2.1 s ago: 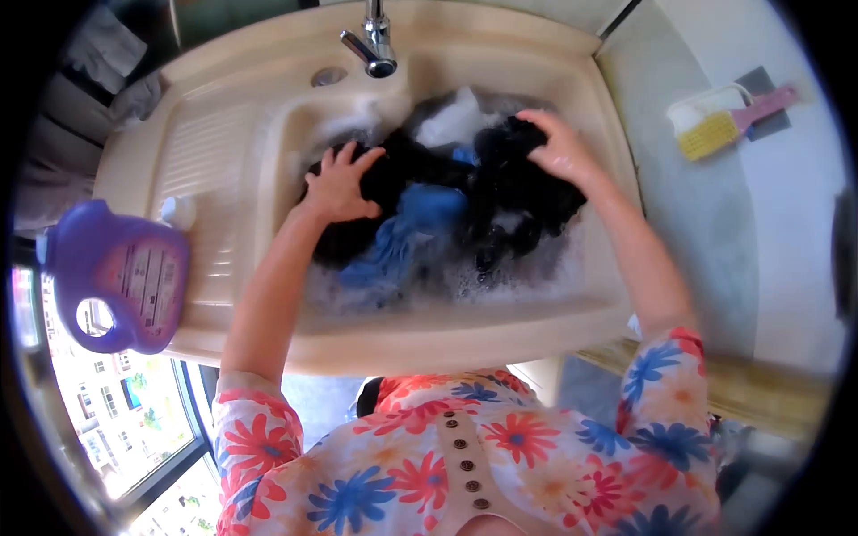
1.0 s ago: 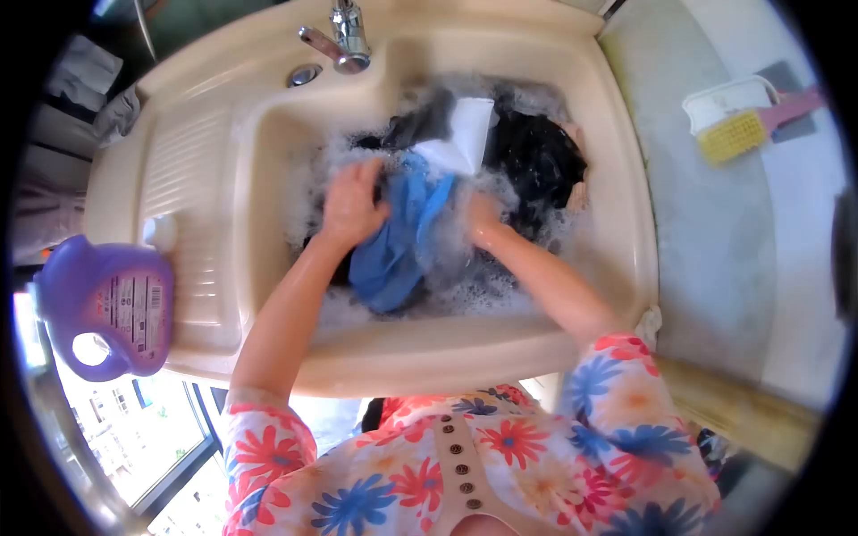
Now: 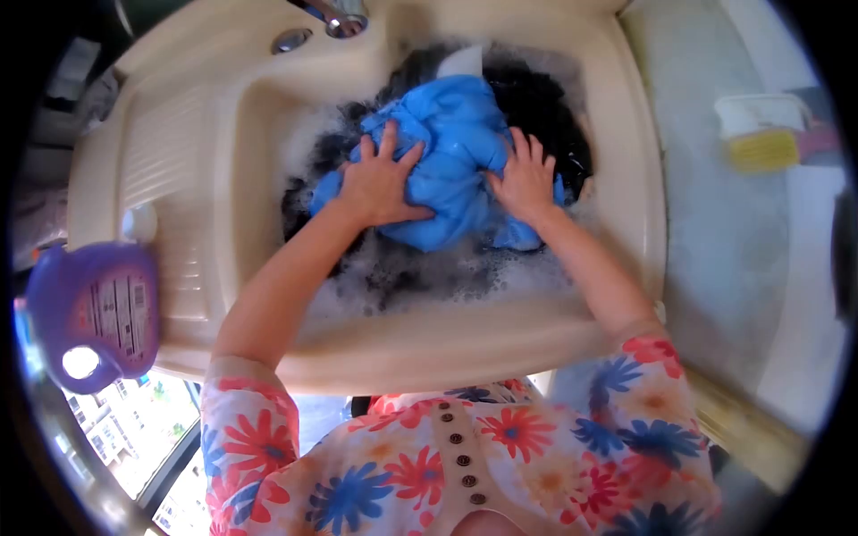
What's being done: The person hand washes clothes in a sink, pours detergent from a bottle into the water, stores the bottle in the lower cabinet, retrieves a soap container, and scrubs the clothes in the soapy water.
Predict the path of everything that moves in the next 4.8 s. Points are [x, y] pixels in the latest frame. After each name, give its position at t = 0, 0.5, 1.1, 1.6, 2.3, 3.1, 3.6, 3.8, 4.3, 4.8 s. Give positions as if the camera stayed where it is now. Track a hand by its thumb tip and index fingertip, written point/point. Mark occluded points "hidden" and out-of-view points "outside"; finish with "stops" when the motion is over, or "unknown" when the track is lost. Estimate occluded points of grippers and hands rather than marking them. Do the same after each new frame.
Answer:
blue garment: [442, 161] [438, 149] [430, 153] [430, 158] [436, 131] [437, 138] [388, 119] [413, 121] [391, 126] [349, 173]
black garment: [539, 114] [539, 114] [539, 114] [539, 114] [539, 114] [539, 114] [518, 144] [517, 76] stops
beige garment: [585, 158] [585, 158] [585, 158] [585, 158] [585, 158] [561, 158] [552, 145] [548, 140] [536, 159] [536, 159]
left hand: [415, 204]/[414, 139] [401, 149]/[393, 138] [399, 187]/[394, 125] [408, 128]/[421, 129] [417, 194]/[404, 125] [414, 173]/[402, 155] [367, 187]/[355, 128] [392, 199]/[364, 163] [379, 188]/[371, 160] [425, 123]/[429, 112]
right hand: [490, 169]/[501, 135] [483, 157]/[495, 127] [489, 150]/[503, 118] [480, 143]/[488, 138] [505, 147]/[540, 102] [544, 169]/[549, 168] [485, 135]/[501, 92] [476, 153]/[481, 123] [496, 152]/[485, 131] [405, 121]/[392, 129]

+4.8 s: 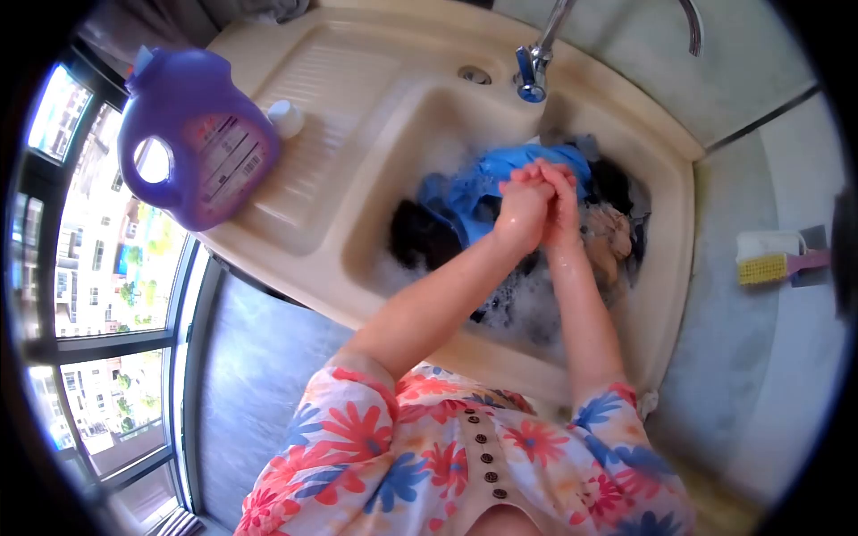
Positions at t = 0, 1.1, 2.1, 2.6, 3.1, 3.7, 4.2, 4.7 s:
purple detergent bottle: [198, 139] [198, 139] [192, 123] [191, 125] [190, 130] [181, 137] [180, 139] [212, 127]
white bottle cap: [284, 118] [284, 118] [143, 44] [155, 55] [165, 49] [166, 51] [145, 60] [176, 37]
left hand: [555, 175]/[559, 170] [415, 193]/[426, 181] [133, 153]/[115, 117] [135, 152]/[117, 116] [137, 153]/[119, 116] [136, 152]/[115, 117] [133, 155]/[118, 123] [240, 241]/[201, 183]
right hand: [552, 165]/[540, 166] [501, 177]/[504, 164] [111, 69]/[110, 60] [108, 87]/[136, 40] [114, 80]/[152, 31] [120, 84]/[154, 34] [94, 90]/[138, 54] [170, 132]/[193, 134]

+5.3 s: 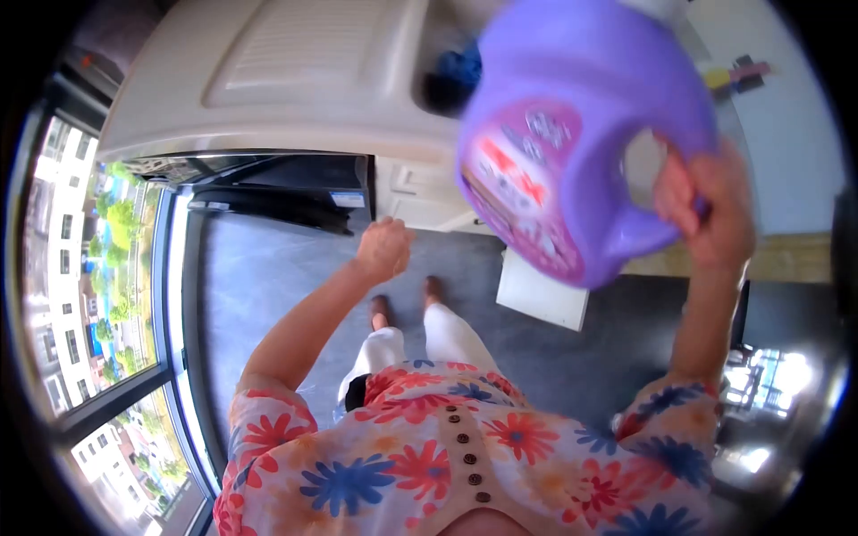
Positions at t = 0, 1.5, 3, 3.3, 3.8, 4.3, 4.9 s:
purple detergent bottle: [583, 141] [465, 237] [481, 204] [481, 204] hidden hidden hidden
white bottle cap: [653, 5] [478, 199] hidden hidden hidden hidden hidden
white cabinet door: [422, 208] [377, 258] [430, 227] [437, 223] [436, 210] hidden hidden
white cabinet door: [543, 292] [543, 292] [564, 275] [561, 274] [538, 224] hidden hidden
left hand: [402, 252]/[408, 240] [379, 313]/[373, 305] [490, 279]/[477, 259] [494, 260]/[486, 250] [496, 234]/[491, 223] [500, 223]/[504, 219] [436, 90]/[447, 82]
right hand: [691, 156]/[674, 150] [472, 234]/[473, 233] [563, 325]/[560, 324] [540, 322]/[542, 320] [497, 230]/[495, 233] [498, 217]/[498, 217] [637, 172]/[621, 167]

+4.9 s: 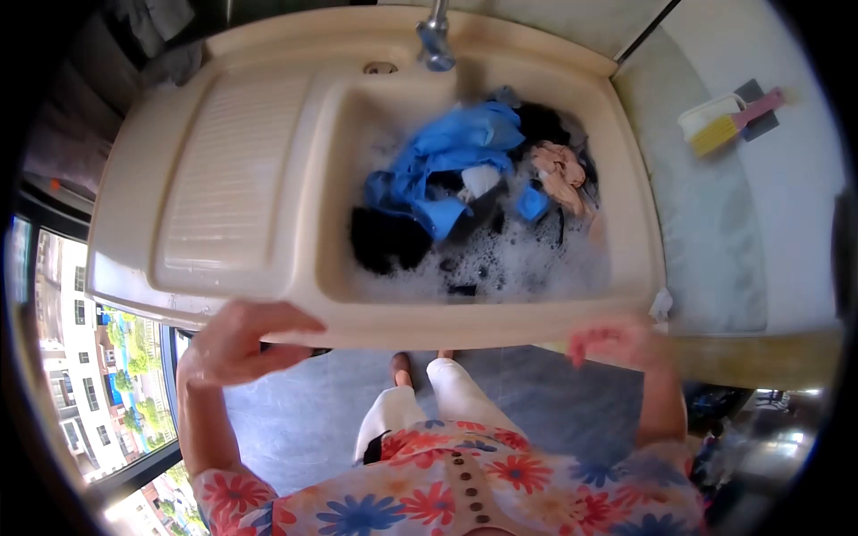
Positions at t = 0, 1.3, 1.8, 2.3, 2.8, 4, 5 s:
blue garment: [442, 154] [464, 147] [414, 169] [413, 156] stops
beige garment: [560, 174] [560, 174] [560, 174] [557, 199] [572, 194] [545, 150] [541, 143]
left hand: [303, 354]/[317, 329] [451, 148]/[449, 140] [368, 135]/[375, 120] [487, 222]/[492, 195] [481, 196]/[488, 180] [472, 226]/[478, 222] [493, 255]/[511, 237]
right hand: [587, 347]/[568, 338] [502, 151]/[503, 155] [510, 143]/[508, 142] [548, 226]/[548, 214] [586, 166]/[581, 166] [557, 216]/[563, 220] [552, 93]/[552, 95]

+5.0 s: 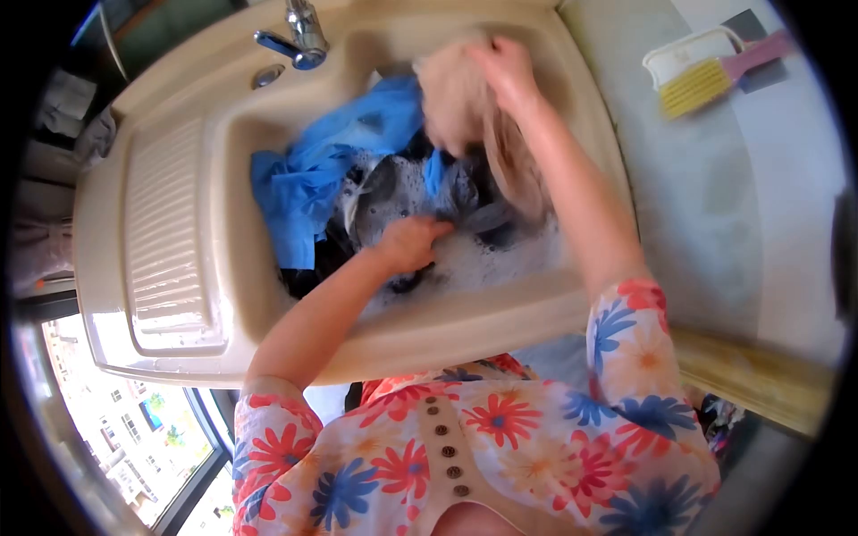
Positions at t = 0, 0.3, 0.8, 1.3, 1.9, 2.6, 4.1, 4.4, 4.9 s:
beige garment: [469, 107] [445, 103] [448, 109] [443, 118] [424, 93] stops
white cabinet door: hidden hidden hidden hidden hidden [361, 381] [332, 390] [348, 341] [338, 338]
orange soap container: hidden hidden hidden hidden hidden hidden [356, 302] [356, 302] [364, 278]
left hand: [429, 252]/[448, 227] [430, 244]/[450, 221] [434, 153]/[424, 118] [430, 142]/[424, 133] [411, 135]/[428, 130] [401, 286]/[399, 269] [353, 409]/[347, 414] [389, 319]/[391, 318] [378, 273]/[380, 277]
right hand: [466, 49]/[471, 49] [463, 91]/[474, 59] [497, 137]/[495, 128] [479, 197]/[482, 191] [455, 139]/[421, 125] [399, 185]/[398, 181] [413, 312]/[413, 297] [401, 335]/[402, 328] [375, 313]/[377, 307]

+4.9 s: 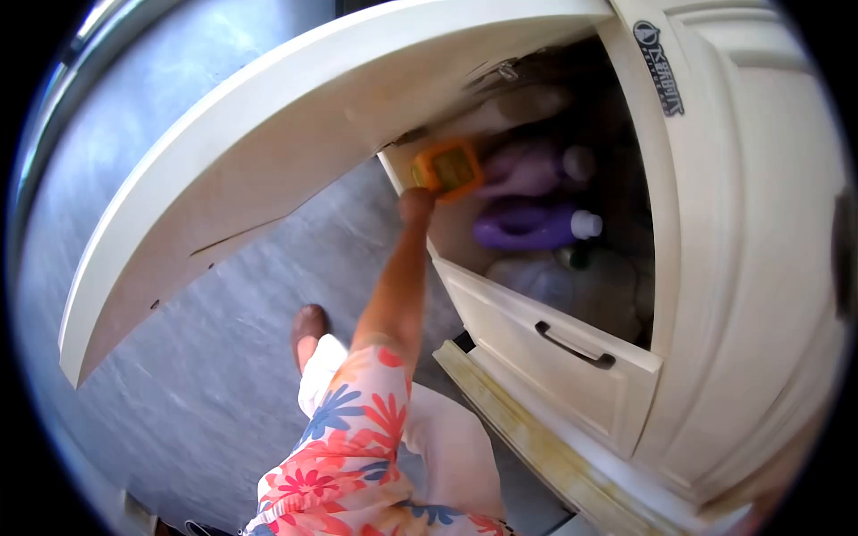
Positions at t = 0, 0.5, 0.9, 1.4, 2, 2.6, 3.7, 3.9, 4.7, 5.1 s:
blue garment: [774, 136] [774, 136] [774, 136] [774, 136] [774, 136] [774, 136] [774, 136] [774, 136] [811, 155] [768, 145]
gray-blue garment: hidden hidden hidden hidden hidden hidden hidden hidden [744, 327] [786, 333]
white cabinet door: [288, 154] [288, 154] [288, 154] [288, 154] [288, 154] [337, 140] [559, 239] [618, 242] hidden hidden
orange soap container: [448, 170] [439, 267] hidden hidden hidden hidden hidden hidden hidden hidden
left hand: [445, 192]/[429, 196] [413, 284]/[407, 284] unknown
right hand: [385, 208]/[395, 208] [594, 230]/[575, 235] [784, 256]/[774, 247] [803, 333]/[796, 323] [788, 314]/[780, 308] [791, 317]/[783, 314] [796, 314]/[788, 312] [778, 321]/[769, 319] [738, 298]/[739, 279] [787, 329]/[787, 316]

